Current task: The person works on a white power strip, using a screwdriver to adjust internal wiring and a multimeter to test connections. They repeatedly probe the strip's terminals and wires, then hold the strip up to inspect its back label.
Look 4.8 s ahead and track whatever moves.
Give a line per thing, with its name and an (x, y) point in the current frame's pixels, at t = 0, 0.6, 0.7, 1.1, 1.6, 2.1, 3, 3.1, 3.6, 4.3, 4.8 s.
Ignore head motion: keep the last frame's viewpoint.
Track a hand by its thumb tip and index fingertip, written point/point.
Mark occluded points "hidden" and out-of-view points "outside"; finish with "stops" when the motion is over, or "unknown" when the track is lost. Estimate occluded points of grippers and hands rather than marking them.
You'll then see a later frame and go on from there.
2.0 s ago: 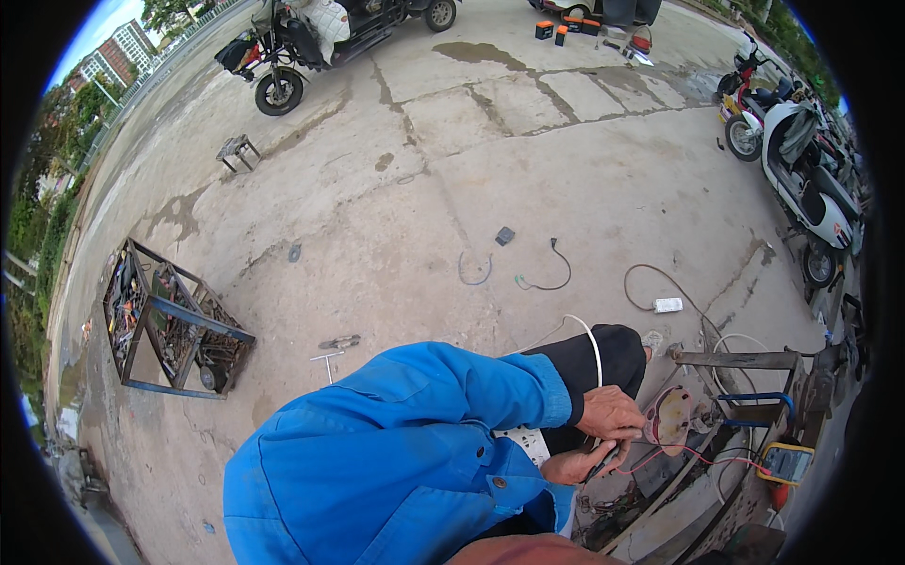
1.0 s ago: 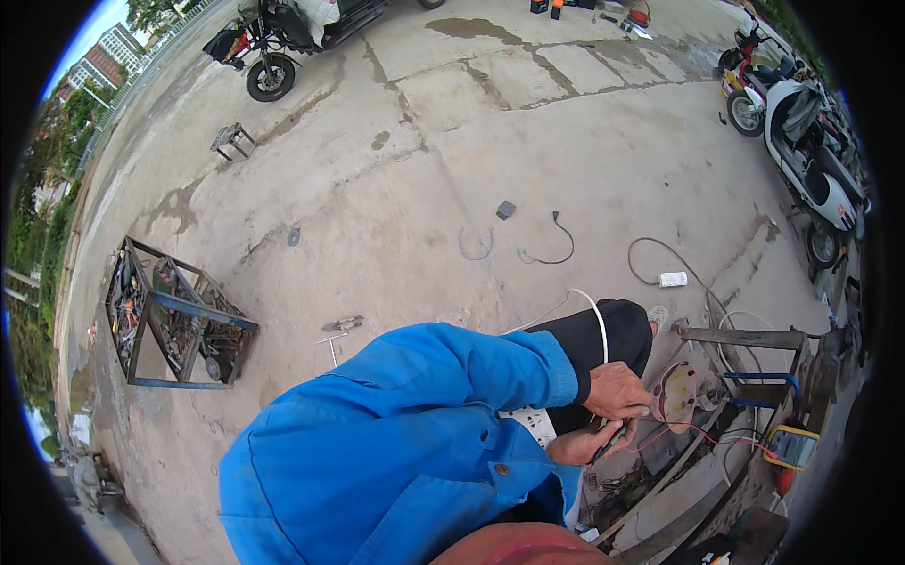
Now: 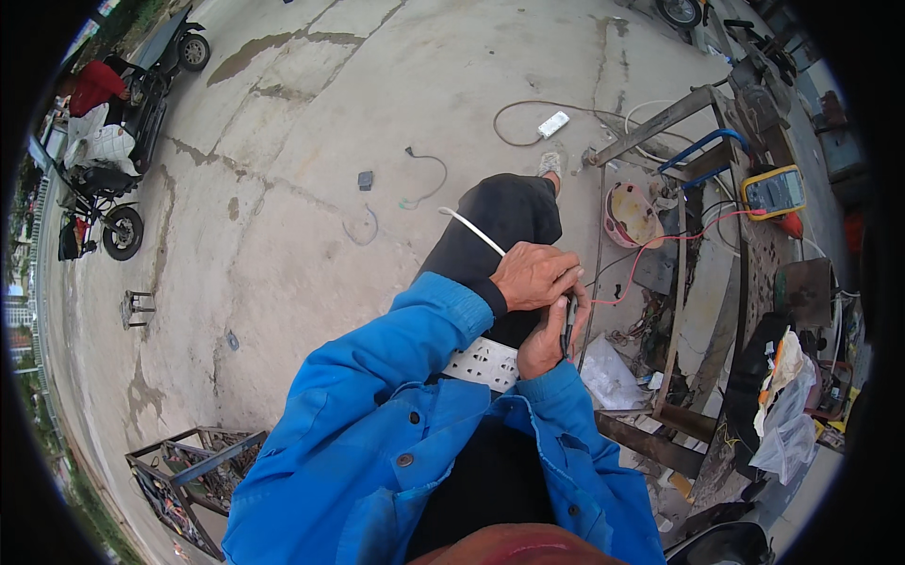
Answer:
red and black multimeter probes: (568, 323) (574, 330) (578, 329) (585, 322) (578, 307) (569, 313) (582, 317) stops
left hand: (578, 273)/(567, 273) (580, 278)/(569, 273) (583, 280)/(572, 275) (594, 281)/(577, 278) (586, 265)/(568, 266) (579, 263)/(564, 265) (599, 269)/(579, 268) stops
right hand: (565, 301)/(573, 280) (573, 309)/(581, 285) (575, 308)/(583, 285) (582, 299)/(589, 280) (577, 284)/(583, 266) (567, 288)/(573, 270) (582, 293)/(589, 275) stops

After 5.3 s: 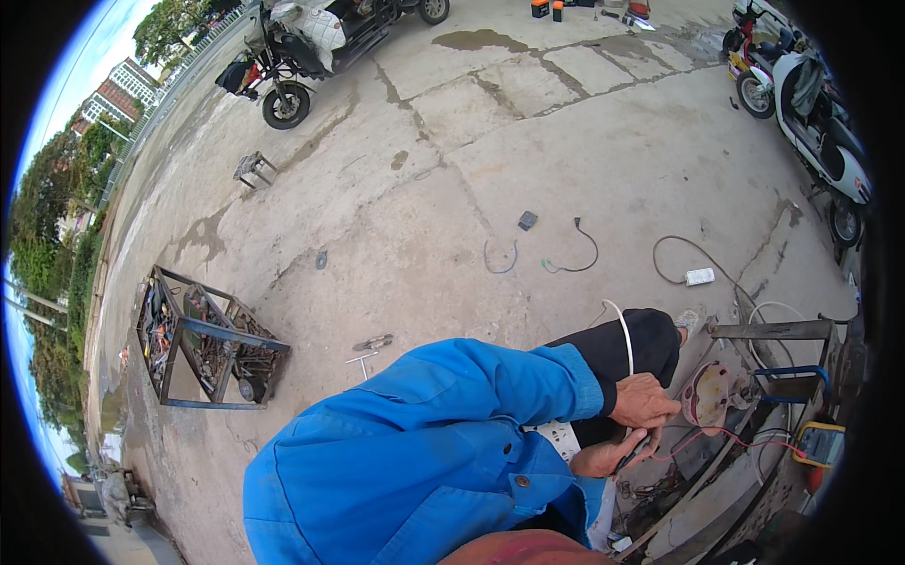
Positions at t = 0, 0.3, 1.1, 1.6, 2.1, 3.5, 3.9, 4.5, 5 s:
red and black multimeter probes: (633, 452) (634, 451) (634, 452) (633, 452) (629, 454) (619, 440) (619, 437) (613, 445) (613, 454)
white plug with cord: (641, 425) (641, 424) (642, 426) (641, 426) (651, 427) (650, 409) (654, 405) (645, 416) (643, 427)
left hand: (662, 421)/(662, 415) (662, 422)/(662, 416) (660, 421)/(663, 416) (659, 419)/(661, 416) (660, 418)/(663, 415) (661, 403)/(664, 403) (663, 399)/(666, 399) (654, 413)/(657, 412) (652, 426)/(654, 425)
right hand: (647, 433)/(659, 423) (648, 434)/(659, 422) (649, 433)/(660, 422) (646, 434)/(658, 423) (640, 436)/(655, 427) (621, 411)/(643, 412) (621, 406)/(642, 409) (613, 412)/(639, 414) (614, 421)/(639, 424)

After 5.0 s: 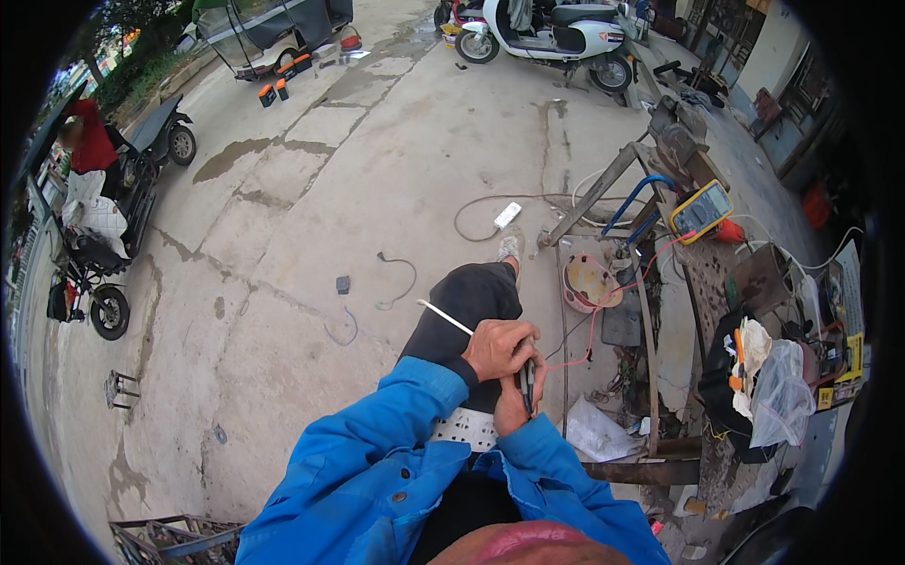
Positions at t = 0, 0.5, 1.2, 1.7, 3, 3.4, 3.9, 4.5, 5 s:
red and black multimeter probes: (527, 384) (527, 374) (533, 363) (533, 367) (536, 371) (527, 360) (531, 363) stops
left hand: (529, 339)/(530, 337) (527, 326)/(529, 323) (531, 327)/(528, 325) (530, 321)/(528, 319) (534, 326)/(532, 324) (525, 316)/(524, 314) (532, 321)/(529, 319) stops
right hand: (501, 363)/(525, 348) (504, 351)/(524, 338) (505, 347)/(523, 335) (510, 347)/(529, 334) (514, 349)/(533, 335) (504, 341)/(522, 327) (510, 345)/(529, 331) stops

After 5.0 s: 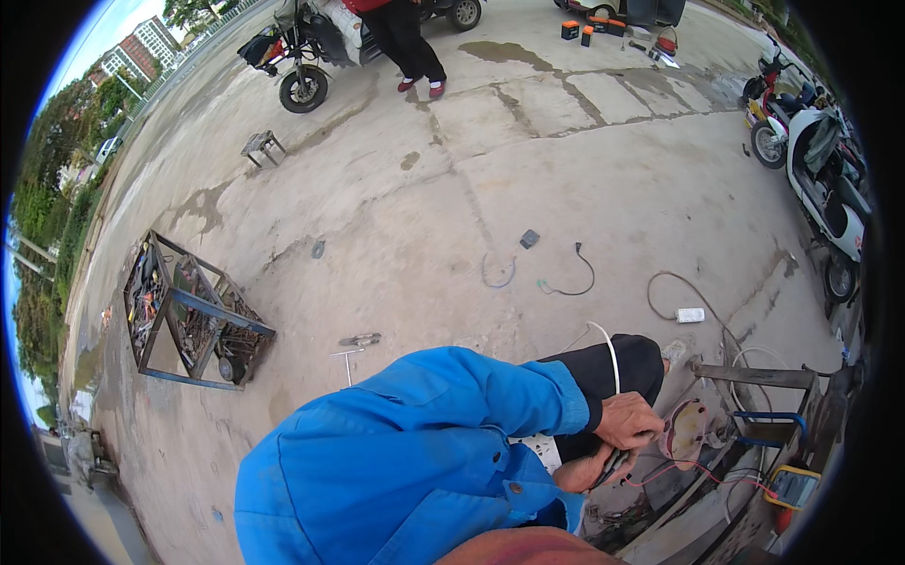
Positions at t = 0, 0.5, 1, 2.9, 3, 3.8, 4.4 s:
white power strip: (540, 449) (540, 449) (540, 449) (547, 438) (544, 439) (529, 431) (631, 415)
red and black multimeter probes: (612, 465) (632, 474) (648, 502) (580, 485) (581, 485) (567, 459) (631, 468)
white plug with cord: (626, 444) (641, 448) (648, 471) (620, 560) (623, 564) (548, 371) (558, 312)
left hand: (645, 440)/(645, 435) (644, 454)/(647, 442) (624, 464)/(639, 459) (547, 454)/(602, 442) (546, 455)/(601, 443) (544, 378)/(555, 359) (568, 329)/(569, 319)
right hand: (616, 439)/(632, 439) (637, 450)/(647, 444) (646, 485)/(666, 478) (568, 473)/(590, 466) (567, 473)/(590, 466) (512, 471)/(561, 448) (598, 450)/(647, 441)

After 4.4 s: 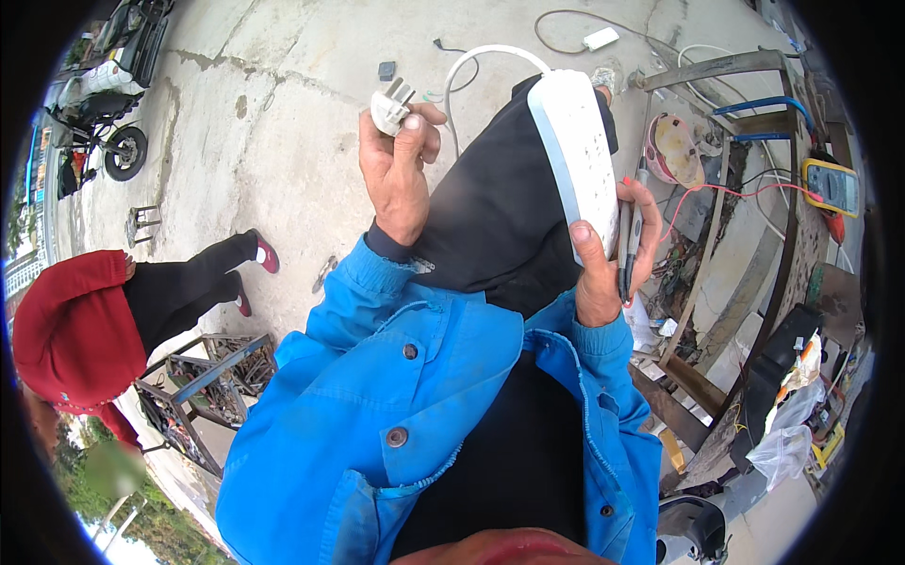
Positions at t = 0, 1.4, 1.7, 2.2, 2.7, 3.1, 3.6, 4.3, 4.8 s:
white power strip: (577, 162) (466, 97) (474, 104) (468, 107) (468, 115) (466, 114) (447, 121) stops
red and black multimeter probes: (632, 229) hidden hidden (455, 156) (440, 140) (440, 141) (433, 152) stops
white plug with cord: (392, 109) (401, 106) (410, 108) (405, 109) (361, 77) (339, 29) (378, 51) stops
left hand: (418, 117)/(416, 105) (443, 112)/(416, 88) (449, 109)/(431, 95) (438, 105)/(425, 96) (381, 70)/(378, 64) (332, 18)/(365, 25) (391, 30)/(411, 47) (395, 27)/(419, 56) (395, 29)/(420, 57)
right hand: (571, 229)/(630, 183) (545, 115)/(459, 102) (549, 122)/(465, 111) (552, 121)/(463, 114) (548, 122)/(455, 121) (547, 121)/(459, 115) (539, 124)/(448, 129) (542, 127)/(448, 135) (544, 131)/(447, 139)

